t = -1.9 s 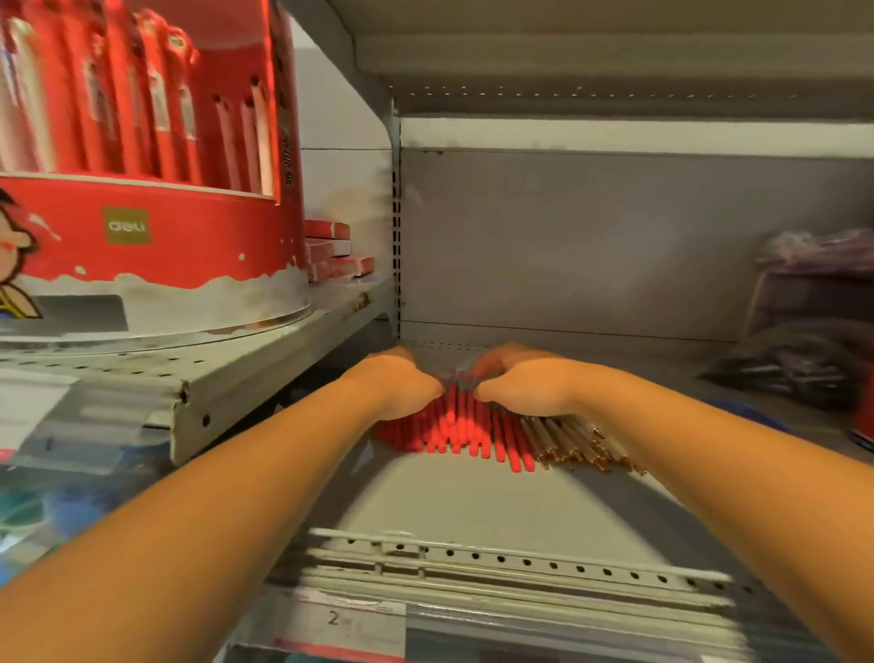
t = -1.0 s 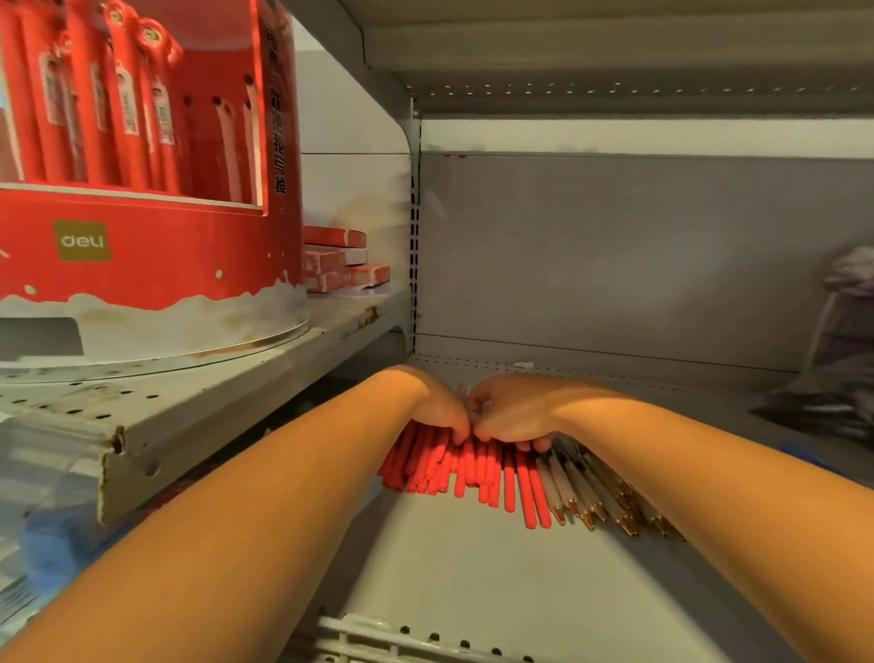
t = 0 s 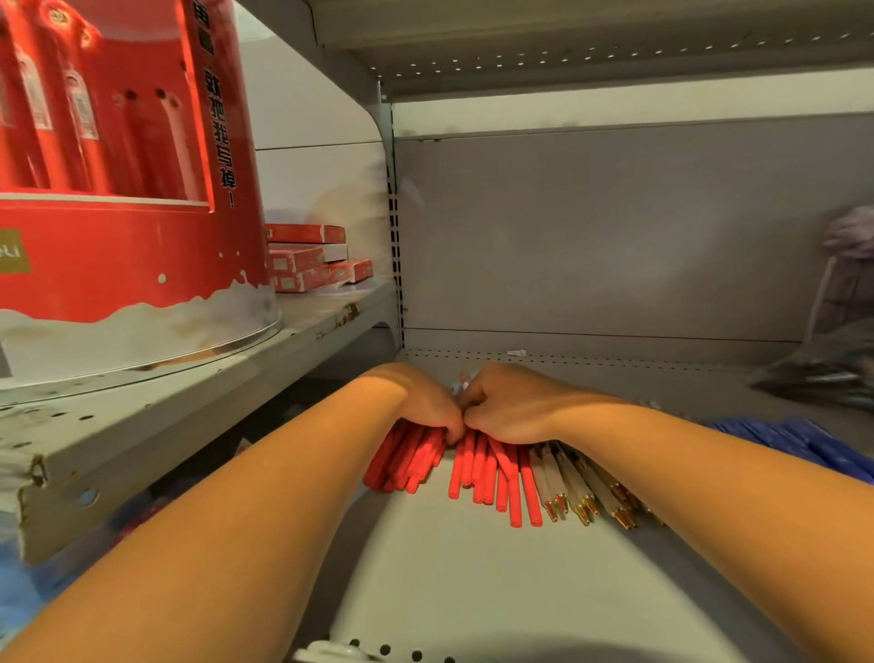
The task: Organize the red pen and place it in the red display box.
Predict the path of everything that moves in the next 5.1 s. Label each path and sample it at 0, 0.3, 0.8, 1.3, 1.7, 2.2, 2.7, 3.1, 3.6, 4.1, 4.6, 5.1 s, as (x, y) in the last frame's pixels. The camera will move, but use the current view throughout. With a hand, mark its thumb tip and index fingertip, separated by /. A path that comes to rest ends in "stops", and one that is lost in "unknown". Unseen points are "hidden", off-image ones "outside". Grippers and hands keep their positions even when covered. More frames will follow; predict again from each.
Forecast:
bunch of red pens: (410, 451) (412, 441) (410, 427) (411, 411) (494, 363) outside outside outside outside outside outside outside
red pen with clear cap: hidden hidden hidden (513, 386) (646, 385) outside hidden outside outside outside outside outside
left hand: (451, 438)/(440, 446) (434, 431)/(431, 433) (423, 430)/(422, 425) (427, 420)/(425, 400) (527, 365)/(523, 342) outside outside outside outside outside outside outside
right hand: (463, 414)/(453, 428) (465, 421)/(453, 441) (468, 422)/(460, 444) (501, 345)/(481, 359) (624, 351)/(642, 292) outside outside outside outside outside outside outside

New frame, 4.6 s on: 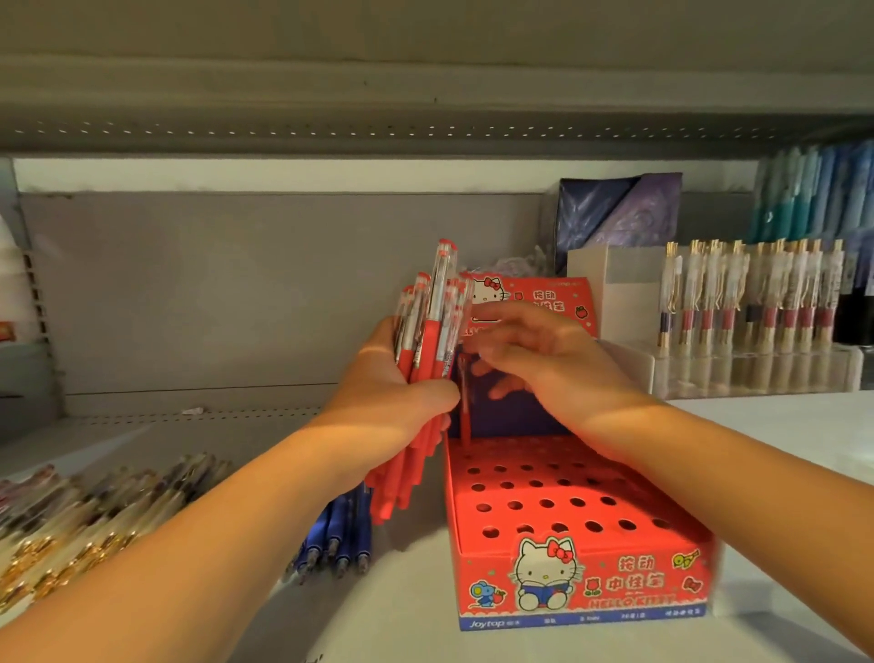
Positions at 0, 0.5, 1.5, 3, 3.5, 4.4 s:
bunch of red pens: (419, 383) (432, 390) (426, 389) (420, 376) (402, 369) (423, 390)
red pen with clear cap: hidden hidden (479, 379) (496, 407) stops
red pen with clear cap: hidden hidden hidden (455, 378) (498, 367) (513, 400)
left hand: (448, 395)/(444, 343) (471, 395)/(467, 354) (474, 389)/(467, 361) (458, 376)/(460, 346) (443, 360)/(438, 331) (471, 383)/(453, 368)
right hand: (476, 353)/(468, 315) (474, 355)/(476, 324) (490, 335)/(493, 291) (485, 347)/(479, 309) (526, 297)/(534, 283) (508, 366)/(498, 346)

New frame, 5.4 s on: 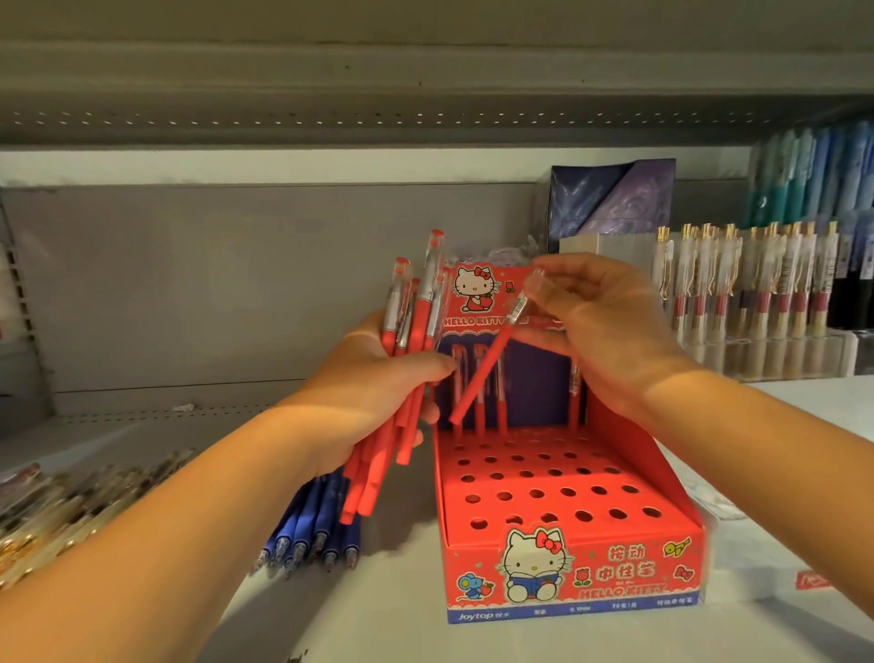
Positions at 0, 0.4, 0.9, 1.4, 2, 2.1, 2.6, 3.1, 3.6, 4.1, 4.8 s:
bunch of red pens: (399, 383) (401, 383) (404, 383) (403, 382) (417, 386) (415, 384) (400, 377) (402, 383) (406, 385) (419, 392) (392, 378)
red pen with clear cap: (494, 350) (530, 365) (532, 365) (528, 388) (521, 398) stops
red pen with clear cap: hidden hidden hidden hidden (436, 407) (439, 404) (533, 355) (540, 381) (552, 391) (544, 413) (544, 413)
red pen with clear cap: hidden hidden hidden hidden hidden hidden hidden hidden hidden (449, 370) (489, 356)
left hand: (451, 361)/(437, 352) (451, 365)/(436, 356) (451, 368)/(438, 360) (450, 364)/(444, 357) (477, 370)/(466, 354) (481, 366)/(468, 356) (460, 348)/(450, 347) (464, 357)/(446, 356) (471, 359)/(451, 358) (485, 374)/(464, 368) (445, 341)/(427, 333)
right hand: (526, 283)/(528, 266) (517, 304)/(516, 282) (519, 311)/(522, 294) (519, 336)/(517, 324) (465, 360)/(462, 333) (469, 353)/(468, 326) (529, 277)/(530, 259) (520, 325)/(528, 308) (552, 348)/(549, 330) (469, 331)/(464, 294) (520, 298)/(526, 274)

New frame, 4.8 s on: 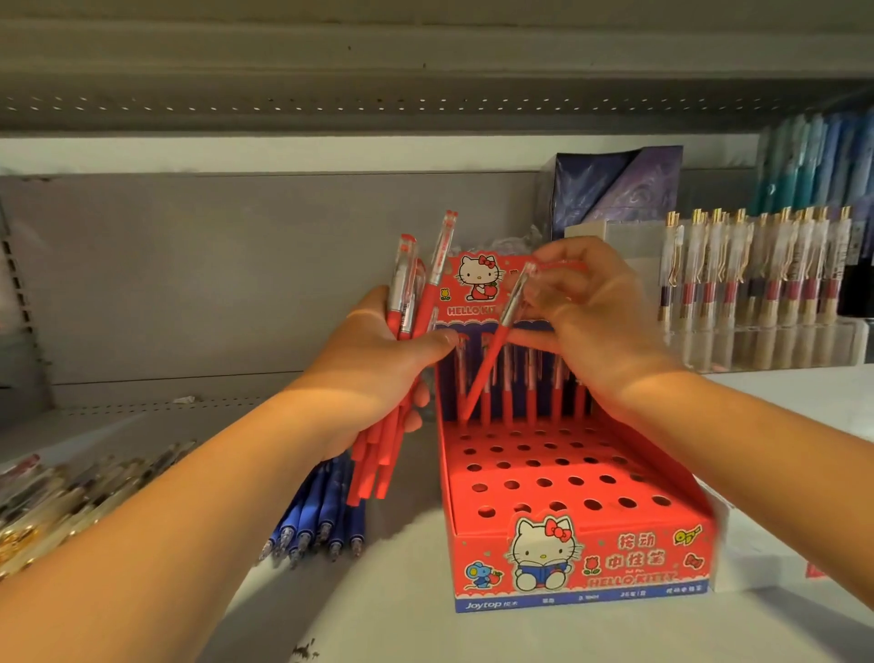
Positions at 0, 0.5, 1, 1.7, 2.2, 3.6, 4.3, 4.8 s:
bunch of red pens: (396, 366) (405, 367) (406, 368) (412, 370) (390, 359) (409, 380) (398, 373) (401, 375)
red pen with clear cap: (497, 342) (487, 362) (462, 381) (460, 397) stops
red pen with clear cap: hidden hidden hidden (439, 408) (477, 348) (486, 393) stops
red pen with clear cap: hidden hidden hidden hidden hidden (468, 348) (523, 353) (512, 387)
left hand: (450, 329)/(431, 321) (458, 329)/(440, 327) (468, 331)/(453, 323) (475, 332)/(466, 342) (437, 316)/(434, 311) (485, 363)/(476, 378) (452, 331)/(448, 337) (457, 340)/(454, 338)
right hand: (526, 285)/(533, 260) (502, 311)/(501, 287) (483, 340)/(457, 315) (483, 326)/(485, 302) (524, 279)/(536, 258) (496, 291)/(499, 280) (506, 299)/(522, 263) (493, 344)/(512, 336)

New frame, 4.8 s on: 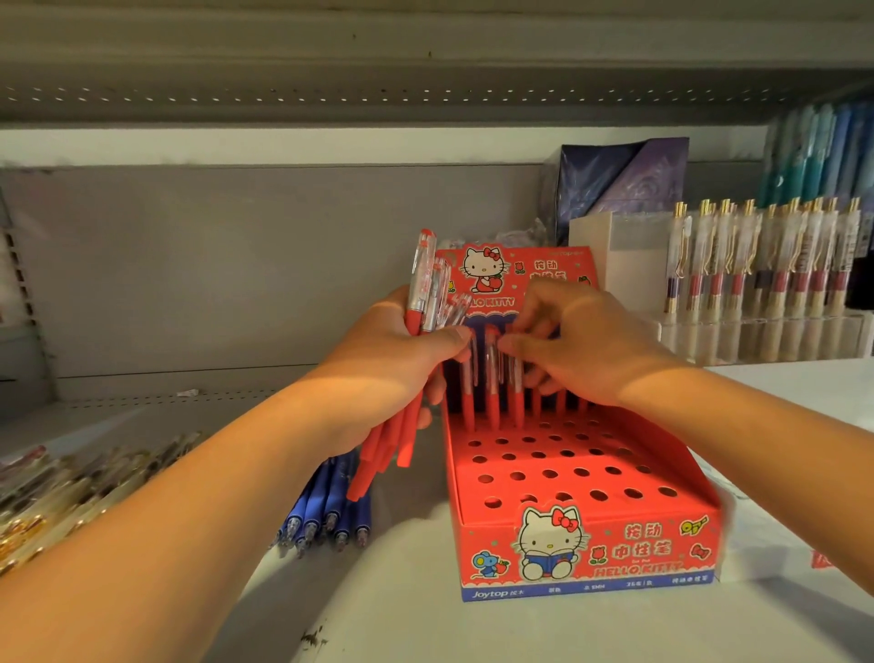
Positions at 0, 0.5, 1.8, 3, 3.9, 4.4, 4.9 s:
bunch of red pens: (407, 366) (416, 371) (411, 371) (426, 382) (408, 369) (412, 371) (418, 376)
red pen with clear cap: hidden (448, 368) (540, 367) (549, 380) stops
red pen with clear cap: hidden hidden hidden (446, 406) (564, 347) (565, 352) (570, 375)
left hand: (463, 332)/(461, 329) (487, 349)/(482, 342) (478, 323)/(465, 329) (492, 337)/(492, 322) (458, 327)/(459, 321) (464, 331)/(464, 327) (462, 344)/(465, 340)
right hand: (499, 336)/(517, 328) (474, 316)/(474, 287) (513, 303)/(526, 291) (483, 331)/(478, 321) (550, 260)/(541, 259) (549, 277)/(544, 272) (562, 313)/(584, 329)

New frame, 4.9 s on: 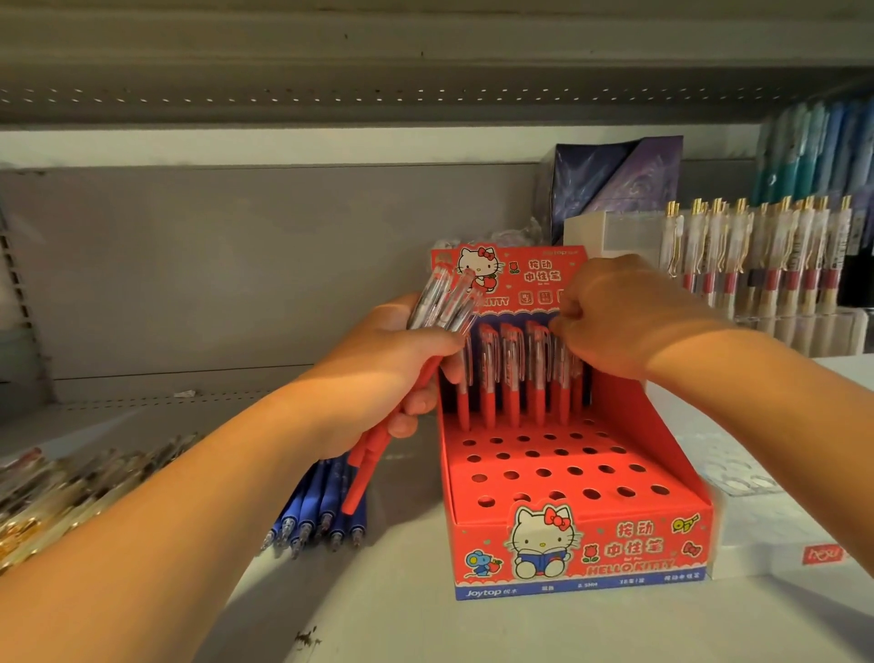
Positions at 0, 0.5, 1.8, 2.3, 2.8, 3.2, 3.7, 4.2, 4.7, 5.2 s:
bunch of red pens: (411, 376) (421, 381) (414, 375) (415, 377) (417, 370) (396, 369) (390, 349) (395, 347) (410, 360) (399, 333)
red pen with clear cap: hidden (447, 374) (581, 362) (587, 374) (589, 398) stops
red pen with clear cap: hidden hidden hidden hidden (452, 371) (501, 340) (481, 371) (465, 390) stops
red pen with clear cap: hidden hidden hidden hidden hidden hidden hidden hidden (440, 359) (501, 348)
left hand: (455, 344)/(458, 340) (481, 353)/(493, 335) (461, 343)/(468, 342) (463, 344)/(471, 339) (467, 338)/(482, 346) (446, 326)/(462, 310) (430, 282)/(440, 290) (415, 312)/(425, 300) (472, 314)/(497, 307) (438, 296)/(455, 297)
right hand: (555, 312)/(577, 328) (491, 308)/(484, 283) (569, 294)/(562, 301) (583, 305)/(568, 290) (489, 299)/(495, 268) (522, 275)/(527, 248) (493, 324)/(489, 300) (469, 346)/(454, 339) (476, 301)/(479, 293) (515, 268)/(522, 255)

